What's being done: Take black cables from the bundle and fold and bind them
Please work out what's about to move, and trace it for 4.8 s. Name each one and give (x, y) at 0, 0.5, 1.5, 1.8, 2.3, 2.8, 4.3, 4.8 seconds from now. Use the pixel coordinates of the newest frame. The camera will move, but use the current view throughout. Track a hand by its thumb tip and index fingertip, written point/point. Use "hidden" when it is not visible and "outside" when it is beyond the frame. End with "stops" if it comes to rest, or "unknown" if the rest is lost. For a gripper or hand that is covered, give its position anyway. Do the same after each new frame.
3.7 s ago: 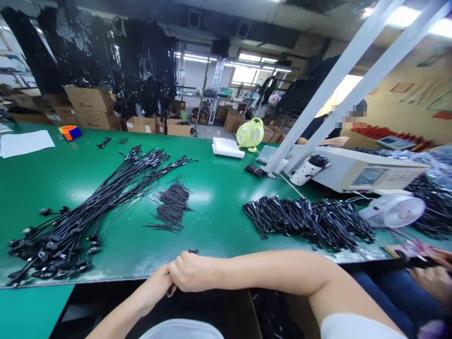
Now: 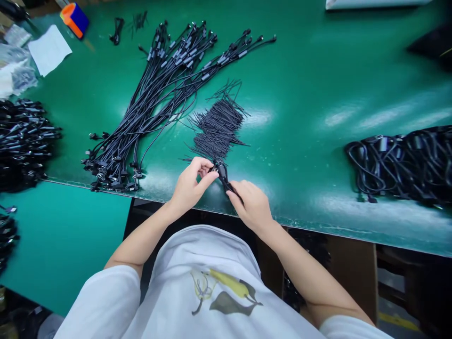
black cable: (225, 181) (235, 182) hidden hidden hidden hidden hidden hidden
black cable: hidden hidden hidden (154, 131) (132, 53) (87, 38) (181, 175) (166, 177)
left hand: (217, 173)/(212, 169) (224, 174)/(227, 171) (146, 150)/(148, 151) (131, 157)/(144, 162) unknown
right hand: (229, 191)/(226, 186) (236, 187)/(228, 184) (277, 150)/(270, 137) (163, 128)/(153, 118) unknown

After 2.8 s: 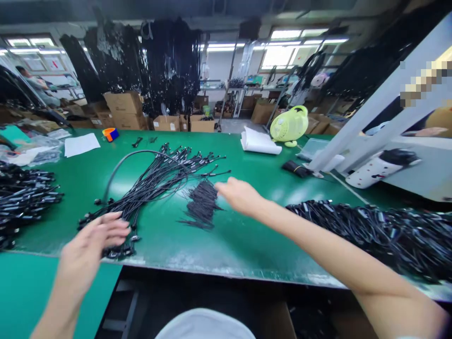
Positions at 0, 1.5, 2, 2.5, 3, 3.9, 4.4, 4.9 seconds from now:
black cable: (152, 152) (191, 223) (180, 224) (201, 245) (207, 259) (215, 255) (200, 235) (204, 235)
black twist tie: hidden hidden hidden hidden hidden hidden (225, 211) (217, 222)
left hand: (109, 226)/(119, 214) (153, 225)/(156, 234) (161, 227)/(171, 220) (197, 244)/(198, 260) (216, 284)/(207, 250) (215, 256)/(218, 272) (203, 236)/(202, 250) (205, 235)/(207, 233)
right hand: (219, 190)/(221, 193) (250, 222)/(245, 220) (231, 266)/(236, 271) (207, 241)/(205, 245) (214, 243)/(201, 245) (213, 230)/(217, 234) (228, 213)/(230, 214) (221, 233)/(219, 231)

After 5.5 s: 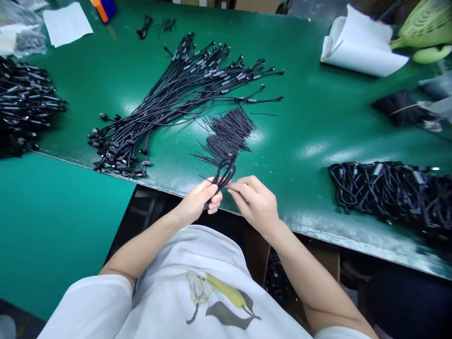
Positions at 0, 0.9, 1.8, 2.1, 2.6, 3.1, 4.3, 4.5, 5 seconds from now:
black cable: (220, 180) (222, 208) (219, 195) (212, 202) (216, 198) (227, 186) (232, 174) (236, 177) (236, 176)
left hand: (222, 183)/(226, 181) (225, 214)/(219, 213) (215, 192)/(228, 199) (220, 191)/(231, 188) (214, 182)/(225, 202) (226, 188)/(232, 186) (215, 177)/(218, 159) (223, 175)/(227, 164) (225, 170)/(223, 172)
right hand: (231, 189)/(227, 189) (223, 212)/(223, 212) (224, 182)/(228, 195) (219, 204)/(220, 209) (221, 199)/(220, 209) (224, 197)/(219, 201) (245, 184)/(243, 175) (248, 186)/(245, 176) (243, 186)/(244, 175)

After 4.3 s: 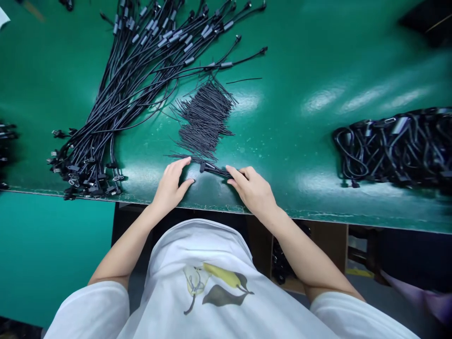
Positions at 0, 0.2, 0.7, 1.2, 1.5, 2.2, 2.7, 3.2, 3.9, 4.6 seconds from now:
black cable: (212, 170) (216, 174) (215, 173) (218, 182) (217, 187) (217, 189) (217, 193) (223, 188) (365, 139) hidden
left hand: (193, 179)/(191, 158) (200, 177)/(203, 162) (201, 171)/(200, 171) (201, 180)/(207, 180) (194, 177)/(202, 178) (203, 180)/(210, 174) (203, 186)/(210, 180) (204, 182)/(211, 167) (189, 179)/(191, 168) (111, 143)/(105, 132)
right hand: (229, 179)/(226, 167) (232, 181)/(227, 169) (226, 182)/(226, 168) (221, 193)/(217, 189) (224, 187)/(215, 193) (219, 190)/(213, 195) (222, 194)/(213, 199) (226, 188)/(217, 192) (368, 156)/(369, 142) (278, 152)/(267, 141)

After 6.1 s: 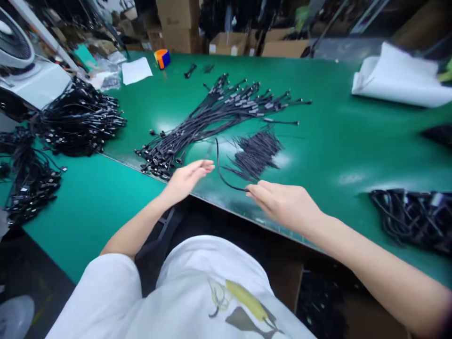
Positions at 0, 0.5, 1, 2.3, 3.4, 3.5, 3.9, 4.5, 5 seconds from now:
black cable: (220, 171) (245, 188) (231, 166) (251, 201) (262, 202) (266, 202) (266, 197) (252, 182) (254, 186)
black twist tie: hidden hidden hidden hidden hidden hidden hidden (281, 168) (257, 193)
left hand: (209, 168)/(213, 164) (229, 183)/(227, 195) (210, 164)/(215, 158) (253, 219)/(245, 215) (263, 198)/(262, 215) (268, 198)/(267, 213) (266, 197)/(260, 209) (256, 183)/(256, 190) (257, 187)/(261, 189)
right hand: (252, 192)/(255, 192) (288, 192)/(283, 192) (296, 207)/(284, 201) (257, 182)/(256, 184) (262, 182)/(268, 188) (268, 180)/(274, 183) (276, 187)/(270, 181) (292, 168)/(290, 170) (264, 196)/(261, 199)

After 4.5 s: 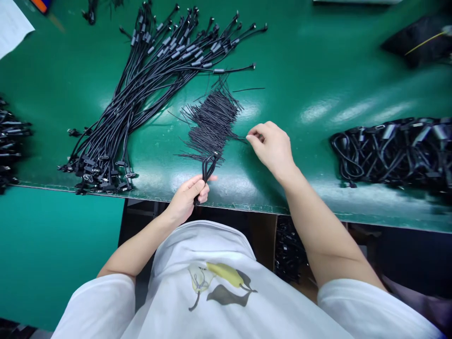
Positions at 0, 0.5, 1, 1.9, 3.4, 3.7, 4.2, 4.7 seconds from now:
black cable: (206, 176) (210, 177) (215, 194) (216, 190) (225, 181) (229, 175) (231, 180) (240, 179)
black twist tie: (239, 138) (214, 186) hidden hidden hidden hidden hidden hidden
left hand: (208, 179)/(213, 181) (212, 180)/(219, 177) (213, 201)/(222, 194) (212, 205)/(222, 208) (230, 189)/(236, 177) (233, 189)/(235, 185) (227, 174)/(226, 165) (237, 178)/(234, 164)
right hand: (250, 136)/(249, 139) (221, 189)/(220, 191) (213, 207)/(212, 200) (219, 188)/(227, 197) (226, 186)/(227, 195) (229, 185)/(233, 175) (233, 184)/(234, 194) (246, 170)/(234, 193)

